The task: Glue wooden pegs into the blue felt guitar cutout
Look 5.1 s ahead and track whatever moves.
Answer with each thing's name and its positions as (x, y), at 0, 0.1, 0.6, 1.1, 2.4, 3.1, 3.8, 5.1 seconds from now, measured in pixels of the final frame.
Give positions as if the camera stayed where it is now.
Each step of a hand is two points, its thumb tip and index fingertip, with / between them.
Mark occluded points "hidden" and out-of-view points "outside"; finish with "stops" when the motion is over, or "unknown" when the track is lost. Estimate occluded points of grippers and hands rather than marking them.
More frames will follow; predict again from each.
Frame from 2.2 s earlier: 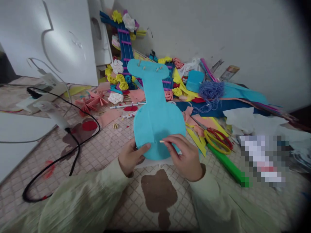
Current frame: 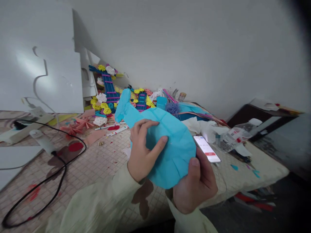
left hand: (166, 138)/(159, 125) (170, 142)/(159, 126) (161, 148)/(167, 144) (158, 148)/(161, 149) (159, 150)/(162, 151) (157, 150)/(160, 154) (159, 153)/(162, 156) (160, 157)/(164, 160)
right hand: (191, 160)/(195, 151) (190, 160)/(194, 151) (190, 160)/(193, 153) (181, 164)/(187, 156) (184, 168)/(188, 160) (183, 169)/(187, 162) (185, 168)/(189, 161) (185, 173)/(191, 165)

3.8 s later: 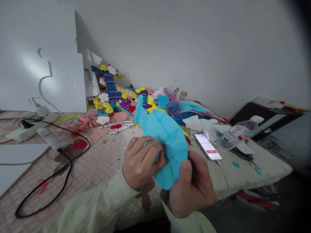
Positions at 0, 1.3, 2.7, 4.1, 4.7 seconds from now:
blue felt guitar cutout: (162, 136) (159, 137) (148, 137) (139, 111) (132, 112)
left hand: (160, 149)/(163, 151) (161, 152)/(165, 154) (141, 146)/(143, 143) (133, 146)/(134, 149) (134, 147)/(132, 154)
right hand: (185, 162)/(189, 154) (185, 166)/(190, 158) (158, 144)/(156, 136) (139, 145)/(136, 144) (137, 144)/(134, 145)

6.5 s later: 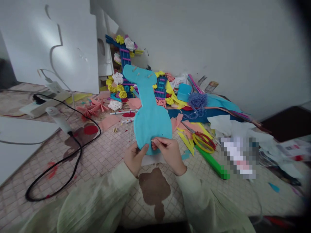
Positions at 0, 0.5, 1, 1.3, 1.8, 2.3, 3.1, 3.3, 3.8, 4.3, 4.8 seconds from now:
blue felt guitar cutout: (150, 112) (156, 127) (160, 132) stops
red and yellow scissors: (201, 139) (200, 135) (204, 134) (214, 137) (181, 145) (179, 146) (176, 160) (176, 161) stops
left hand: (151, 145)/(148, 148) (149, 143)/(147, 139) (148, 144)/(149, 140) (146, 141)/(148, 140) (152, 147)/(153, 146) (155, 148)/(155, 148) (152, 151)/(150, 138) (152, 155)/(151, 140) stops
right hand: (154, 140)/(151, 142) (200, 136)/(201, 134) (207, 141)/(206, 131) (214, 147)/(212, 134) (183, 153)/(181, 142) (178, 151)/(178, 142) (180, 169)/(182, 157) (179, 169)/(181, 157) stops

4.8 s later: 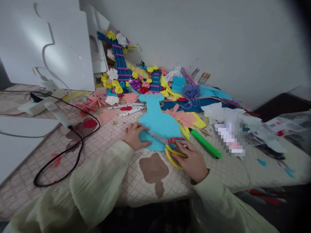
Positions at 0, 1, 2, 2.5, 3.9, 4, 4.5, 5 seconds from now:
blue felt guitar cutout: (156, 123) (148, 129) (202, 163) (195, 169) (192, 174) (201, 171) (207, 137) (159, 118)
small wooden peg: hidden (138, 130) hidden hidden hidden hidden (191, 120) (151, 122)
red and yellow scissors: (170, 146) (202, 130) stops
left hand: (151, 144)/(149, 131) (128, 117)/(128, 113) unknown
right hand: (175, 152)/(175, 143) (170, 155)/(167, 135) (259, 148)/(237, 128) (255, 156)/(239, 129) (250, 164)/(229, 140) (259, 163)/(241, 135) unknown

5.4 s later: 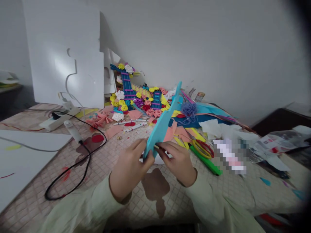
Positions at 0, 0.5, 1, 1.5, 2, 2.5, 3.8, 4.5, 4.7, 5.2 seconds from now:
blue felt guitar cutout: (162, 124) (163, 142) (172, 143) (170, 142) (168, 141) (169, 139) (165, 147) (159, 140) (159, 136) (154, 144)
small wooden peg: hidden hidden hidden hidden hidden hidden (146, 148) (144, 149) (148, 148) (149, 155)
left hand: (150, 151)/(151, 153) (135, 146)/(136, 140) (169, 168)/(168, 151) (165, 169)/(169, 152) (165, 169)/(168, 151) (160, 165)/(165, 150) (145, 149)/(145, 147) (143, 150)/(144, 147) (147, 153)/(147, 149) (122, 156)/(122, 153)
right hand: (158, 149)/(155, 147) (166, 154)/(161, 153) (174, 159)/(169, 159) (173, 161)/(171, 167) (172, 159)/(168, 165) (167, 157)/(168, 169) (177, 146)/(182, 137) (169, 137)/(171, 129) (168, 131)/(167, 125) (169, 128)/(168, 130)

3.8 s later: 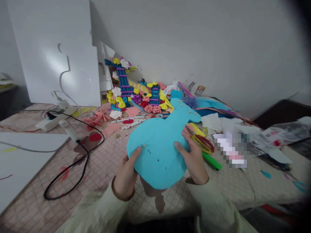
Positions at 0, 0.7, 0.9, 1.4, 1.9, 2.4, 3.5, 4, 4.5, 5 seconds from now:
blue felt guitar cutout: (163, 144) (157, 137) (157, 133) (153, 141) (153, 141) (153, 139) (146, 135) (145, 135) (148, 134) (149, 133)
small wooden peg: (143, 146) (142, 146) (146, 146) (147, 153) (147, 153) hidden (143, 144) (143, 144) (147, 144) (148, 142)
small wooden peg: hidden hidden hidden hidden hidden hidden (168, 142) (152, 143) stops
left hand: (142, 147)/(143, 145) (141, 148)/(142, 144) (144, 151)/(145, 146) (120, 154)/(120, 152) (116, 134)/(116, 136) (149, 164)/(151, 154) (141, 148)/(136, 143) (149, 151)/(145, 146) (150, 152)/(151, 150) (151, 152)/(149, 156)
right hand: (176, 142)/(181, 133) (168, 134)/(169, 126) (166, 128)/(165, 122) (168, 124)/(167, 127) (179, 141)/(178, 148) (163, 156)/(161, 157) (170, 144)/(168, 142) (156, 144)/(153, 143) (156, 146)/(152, 146) (158, 145)/(152, 147)

